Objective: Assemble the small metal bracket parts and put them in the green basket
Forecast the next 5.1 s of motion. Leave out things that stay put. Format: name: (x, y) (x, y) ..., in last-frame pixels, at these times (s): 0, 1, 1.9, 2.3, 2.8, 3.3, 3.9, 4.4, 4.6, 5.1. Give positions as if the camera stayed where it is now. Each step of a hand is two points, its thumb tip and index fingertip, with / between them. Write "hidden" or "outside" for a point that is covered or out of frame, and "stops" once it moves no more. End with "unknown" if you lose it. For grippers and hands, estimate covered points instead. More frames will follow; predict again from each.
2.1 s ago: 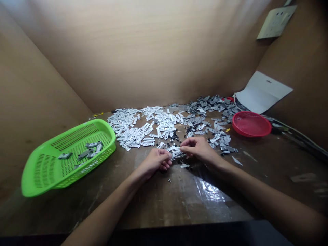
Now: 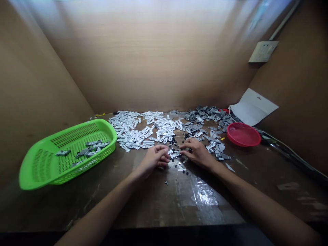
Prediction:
left hand: (168, 149)/(169, 149) (173, 158)/(173, 159) (172, 160)/(172, 161) (173, 159)/(173, 161) (172, 157)/(170, 162) (173, 157)/(170, 161) (172, 158)/(169, 162) (172, 159)/(170, 164) stops
right hand: (182, 154)/(180, 150) (183, 150)/(181, 150) (181, 153)/(179, 151) (181, 152)/(184, 159) (182, 149)/(184, 156) (208, 145)/(207, 146) (192, 149)/(190, 148) (189, 148)/(188, 147) (180, 159)/(180, 157) (175, 164)/(173, 162)

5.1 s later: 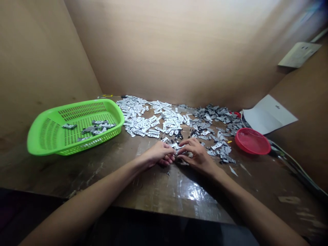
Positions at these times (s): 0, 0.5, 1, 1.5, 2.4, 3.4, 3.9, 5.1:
small metal bracket assembly: (177, 151) (182, 150) (182, 150) (181, 152) (181, 151) (181, 148) (182, 148) (157, 131)
flat metal cover plate: hidden hidden (206, 134) (193, 140) (181, 147) (181, 147) (182, 147) (157, 131)
left hand: (178, 153)/(176, 157) (178, 153)/(174, 156) (178, 153)/(175, 156) (178, 154)/(175, 157) (178, 154)/(176, 157) (178, 150)/(175, 153) (180, 150)/(176, 153) (159, 126)/(159, 127)
right hand: (181, 157)/(179, 155) (212, 135)/(205, 130) (208, 135)/(206, 133) (200, 141)/(196, 138) (188, 148)/(188, 148) (190, 145)/(187, 145) (189, 144)/(191, 150) (198, 139)/(196, 138)

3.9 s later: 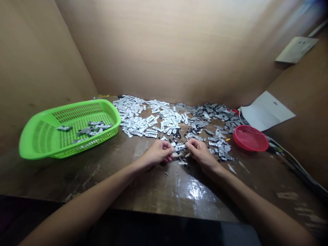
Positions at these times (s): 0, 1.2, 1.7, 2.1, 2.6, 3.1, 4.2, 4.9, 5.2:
small metal bracket assembly: (179, 148) (154, 131) hidden hidden hidden hidden hidden hidden hidden
flat metal cover plate: (179, 147) (154, 131) hidden hidden hidden hidden hidden hidden hidden
left hand: (178, 150)/(174, 153) (156, 126)/(156, 127) (136, 115)/(143, 112) (180, 148)/(177, 151) (180, 148)/(175, 151) (178, 146)/(174, 150) (177, 151)/(174, 155) stops
right hand: (186, 144)/(189, 149) (196, 138)/(194, 137) (202, 139)/(201, 139) (182, 150)/(180, 148) (188, 145)/(186, 144) (197, 142)/(193, 140) (189, 147)/(187, 146) (196, 140)/(194, 140) (197, 142)/(194, 142)

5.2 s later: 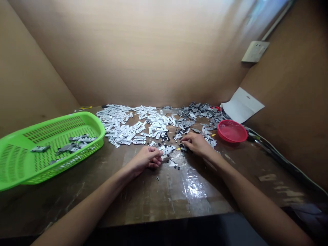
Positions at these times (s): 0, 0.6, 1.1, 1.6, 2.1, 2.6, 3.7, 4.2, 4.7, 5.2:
small metal bracket assembly: (167, 151) (167, 151) (168, 151) (167, 152) (164, 154) (172, 164) (167, 153) (167, 155) (166, 155) (166, 151)
flat metal cover plate: hidden hidden hidden hidden hidden hidden (174, 139) (167, 147) (166, 153) (166, 150)
left hand: (164, 153)/(161, 157) (165, 153)/(161, 157) (164, 153)/(162, 157) (165, 155)/(163, 158) (163, 155)/(163, 159) (166, 165)/(164, 168) (162, 156)/(161, 159) (163, 157)/(162, 161) (162, 156)/(161, 160) (162, 153)/(161, 156)
right hand: (184, 142)/(181, 142) (180, 147)/(179, 147) (180, 144)/(178, 143) (174, 150)/(175, 148) (168, 157)/(166, 155) (169, 148)/(162, 146) (182, 139)/(181, 138) (174, 148)/(174, 148) (172, 150)/(173, 149) (173, 147)/(173, 150)

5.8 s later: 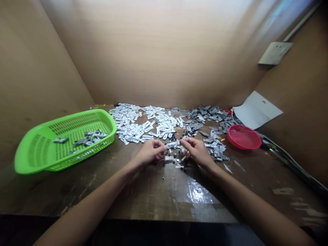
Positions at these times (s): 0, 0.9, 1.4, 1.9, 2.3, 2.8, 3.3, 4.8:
small metal bracket assembly: (173, 145) (65, 156) stops
small metal bracket assembly: hidden hidden hidden (170, 150) (173, 150) (173, 152) (178, 157) (174, 152)
left hand: (166, 146)/(163, 149) (148, 131)/(149, 127) (166, 142)/(165, 142) (172, 149)/(170, 152) (175, 151)/(170, 142) (175, 151)/(171, 141) (175, 155)/(173, 155) (171, 153)/(169, 156)
right hand: (184, 142)/(181, 143) (193, 138)/(191, 134) (191, 139)/(189, 138) (176, 152)/(173, 150) (176, 158)/(170, 145) (177, 154)/(175, 152) (183, 145)/(182, 149) (187, 150)/(187, 149)

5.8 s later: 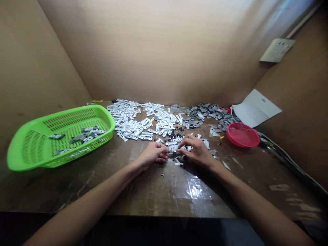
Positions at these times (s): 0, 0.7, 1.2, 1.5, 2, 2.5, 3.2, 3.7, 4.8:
flat metal cover plate: hidden hidden hidden hidden hidden hidden hidden (182, 133) (174, 147)
right hand: (181, 150)/(181, 148) (187, 158)/(184, 157) (189, 150)/(186, 149) (191, 145)/(187, 145) (185, 146)/(184, 145) (175, 154)/(172, 153) (174, 145)/(171, 144) (188, 135)/(185, 133) (179, 143)/(178, 143)

